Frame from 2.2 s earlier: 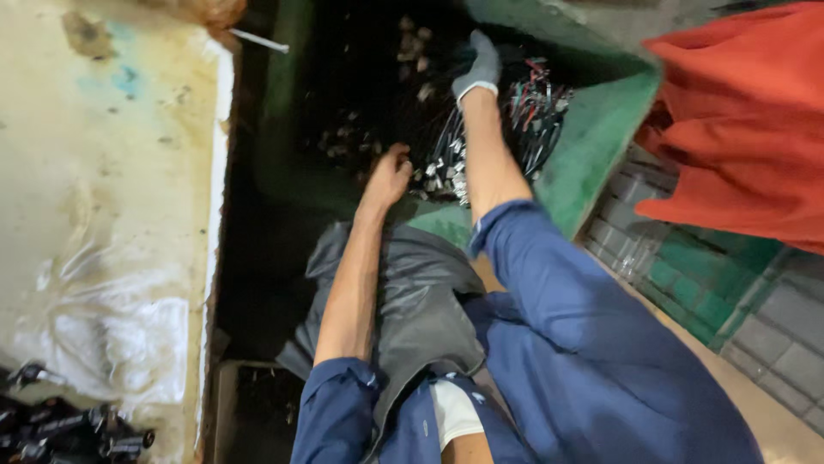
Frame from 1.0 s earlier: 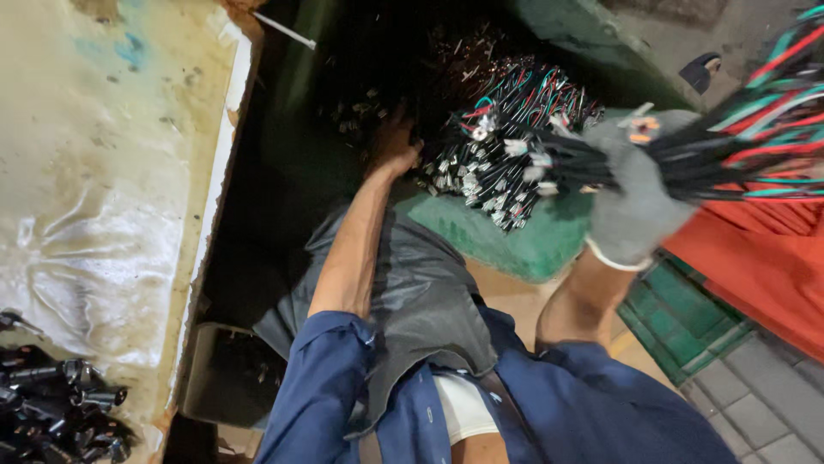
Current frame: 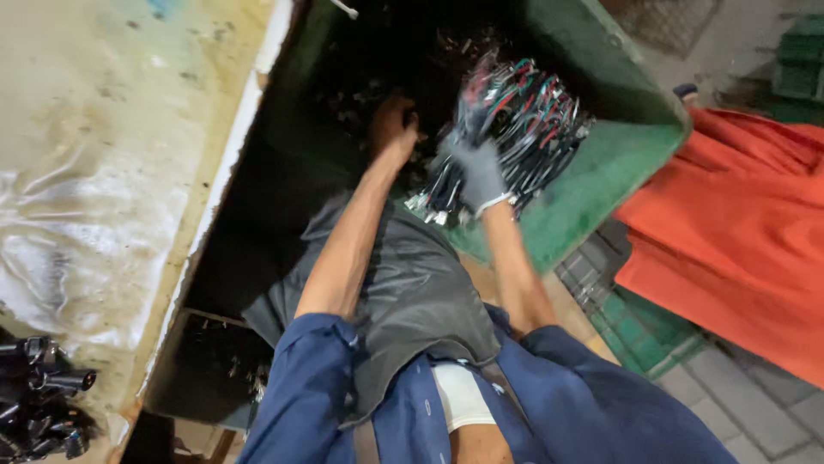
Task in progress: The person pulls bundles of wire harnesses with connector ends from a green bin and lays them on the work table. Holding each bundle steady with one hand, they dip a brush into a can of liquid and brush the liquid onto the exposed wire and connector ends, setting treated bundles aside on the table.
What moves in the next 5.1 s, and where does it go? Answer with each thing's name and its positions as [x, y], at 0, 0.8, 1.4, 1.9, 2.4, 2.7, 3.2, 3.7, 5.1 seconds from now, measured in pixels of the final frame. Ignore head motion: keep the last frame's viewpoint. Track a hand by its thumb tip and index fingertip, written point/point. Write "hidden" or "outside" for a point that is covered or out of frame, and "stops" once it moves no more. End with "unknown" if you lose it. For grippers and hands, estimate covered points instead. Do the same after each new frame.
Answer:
bundle of black wire harnesses: [469, 139] [433, 127] [345, 164] [323, 156] [335, 153] [342, 163] [346, 159] [353, 155] [357, 156]
bundle of black wire harnesses: hidden hidden hidden hidden hidden [440, 104] [420, 115] [497, 152] hidden
left hand: [424, 95]/[418, 79] [421, 164]/[410, 137] [361, 150]/[361, 157] [345, 162]/[348, 163] [357, 163]/[353, 159] [352, 152]/[347, 151] [358, 152]/[356, 148] [378, 165]/[377, 152] [371, 138]/[374, 135]
right hand: [449, 136]/[452, 129] [418, 148]/[431, 123] [369, 32]/[387, 44] [305, 29]/[315, 32] [355, 60]/[353, 49] [410, 37]/[411, 21] [406, 117]/[422, 115] [475, 162]/[479, 156] [446, 59]/[447, 52]

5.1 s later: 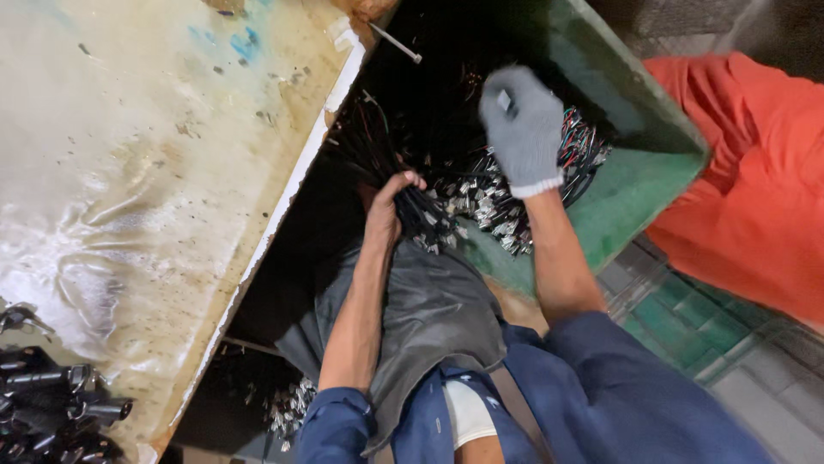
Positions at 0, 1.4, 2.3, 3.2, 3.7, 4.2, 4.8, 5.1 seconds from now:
bundle of black wire harnesses: [397, 184] [377, 202] [387, 202] [385, 192] [447, 182] [470, 210] [217, 357] [34, 456]
left hand: [411, 167]/[413, 164] [366, 187]/[372, 166] [374, 190]/[376, 169] [389, 175]/[400, 185] [461, 209]/[446, 161] [490, 259]/[468, 193] [291, 400]/[283, 345] [132, 419]/[94, 359]
right hand: [493, 94]/[494, 87] [354, 20]/[364, 27] [447, 156]/[449, 160] [455, 127]/[457, 135] [467, 210]/[468, 194] [457, 259]/[472, 213] outside/[443, 367] outside/[196, 430]

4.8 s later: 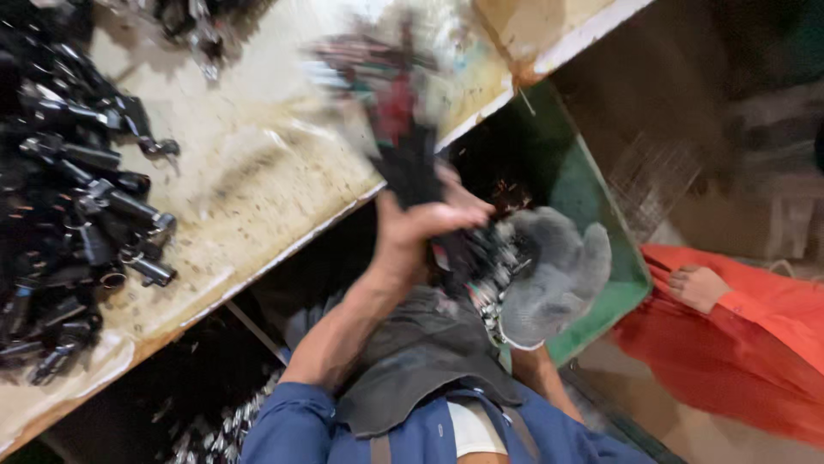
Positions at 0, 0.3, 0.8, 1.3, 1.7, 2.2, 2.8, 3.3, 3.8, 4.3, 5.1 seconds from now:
bundle of black wire harnesses: [415, 174] [272, 172] [303, 103] [310, 99] [320, 113] [325, 113] [332, 117] [337, 121] [340, 125] [341, 126] [327, 104]
red-handled brush: hidden hidden outside [541, 25] [548, 100] [489, 96] [499, 83] [473, 58] [472, 73] [472, 58] hidden
left hand: [454, 217]/[454, 187] [341, 185]/[322, 147] [287, 116]/[290, 108] [300, 107]/[301, 78] [298, 107]/[306, 81] [302, 116]/[310, 83] [307, 116]/[317, 86] [310, 117]/[326, 88] [315, 119]/[332, 89] [317, 120]/[337, 90] [295, 127]/[330, 88]
right hand: [545, 299]/[559, 227] [389, 273]/[388, 206] outside outside [574, 83]/[558, 89] [513, 78]/[501, 91] [524, 70]/[521, 78] [504, 29]/[496, 48] [520, 45]/[512, 58] [515, 30]/[501, 50] unknown

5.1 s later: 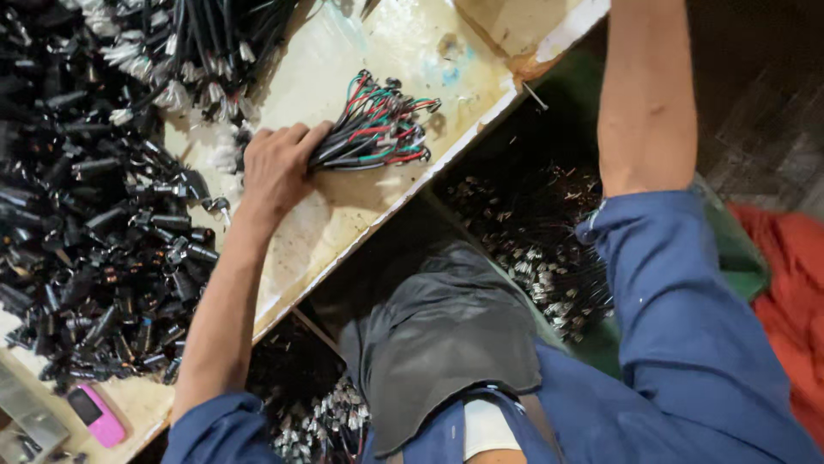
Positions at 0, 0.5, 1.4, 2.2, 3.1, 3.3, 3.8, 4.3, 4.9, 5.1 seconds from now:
bundle of black wire harnesses: [328, 142] [323, 137] [326, 135] [326, 136] [308, 114] [272, 37] [234, 2] hidden hidden hidden
red-handled brush: hidden hidden [496, 123] [481, 101] outside outside hidden hidden hidden hidden
left hand: [307, 167]/[328, 127] [315, 159]/[329, 120] [314, 160]/[331, 122] [306, 165]/[328, 118] [302, 141]/[295, 118] [273, 81]/[263, 53] [258, 59]/[216, 19] [387, 192]/[368, 143] [521, 233]/[541, 197] [539, 227]/[570, 194]

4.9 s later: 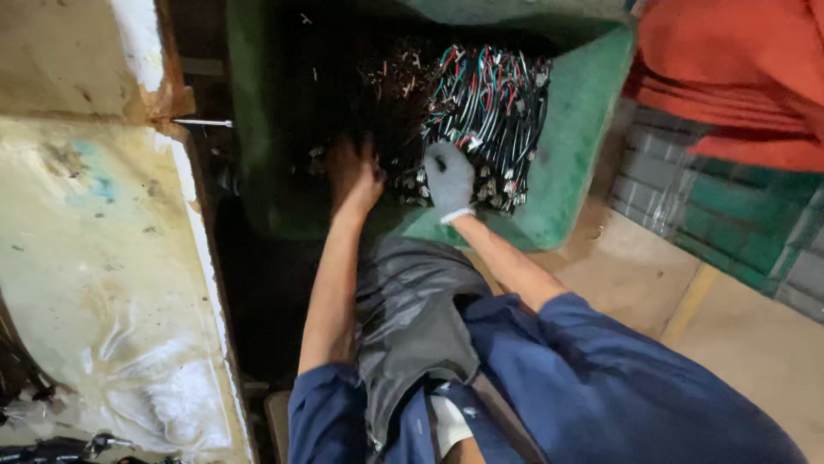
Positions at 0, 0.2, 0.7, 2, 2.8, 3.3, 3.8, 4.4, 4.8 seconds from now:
bundle of black wire harnesses: hidden hidden [429, 146] [413, 160] [400, 179] [457, 130] hidden hidden hidden
bundle of black wire harnesses: hidden hidden hidden hidden hidden [383, 126] [383, 126] [385, 116] [366, 100]
left hand: [387, 170]/[372, 123] [399, 149]/[392, 97] [417, 165]/[415, 128] [380, 133]/[358, 106] [365, 119]/[348, 100] [359, 126]/[333, 109] [393, 126]/[351, 97] [400, 116]/[337, 77] [366, 100]/[331, 71]
right hand: [423, 153]/[425, 145] [412, 158]/[414, 142] [406, 131]/[409, 130] [389, 137]/[394, 152] [383, 154]/[385, 159] [432, 121]/[438, 124] [392, 140]/[408, 115] [382, 103]/[422, 82] [333, 83]/[385, 59]

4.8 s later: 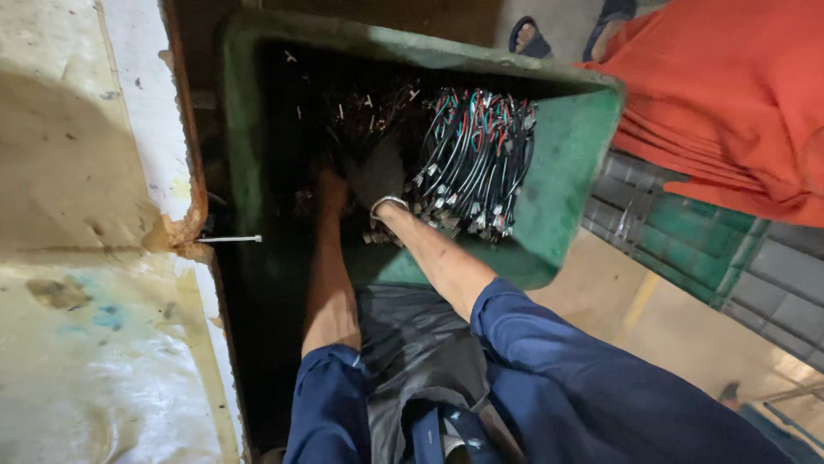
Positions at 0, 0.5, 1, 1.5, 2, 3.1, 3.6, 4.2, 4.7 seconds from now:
bundle of black wire harnesses: [360, 148] [371, 157] [362, 157] [363, 155] [359, 159] [356, 156] [321, 146] [328, 144] [343, 143]
left hand: [362, 150]/[323, 121] [402, 160]/[318, 127] [388, 160]/[323, 137] [387, 153]/[332, 125] [386, 159]/[335, 140] [385, 162]/[331, 132] [338, 154]/[289, 121] [352, 143]/[312, 110] [360, 136]/[270, 103]
right hand: [332, 141]/[385, 114] [400, 159]/[404, 150] [418, 170]/[437, 132] [389, 155]/[400, 134] [420, 152]/[431, 123] [388, 141]/[409, 125] [274, 136]/[315, 98] [326, 157]/[334, 146] [356, 168]/[353, 157]

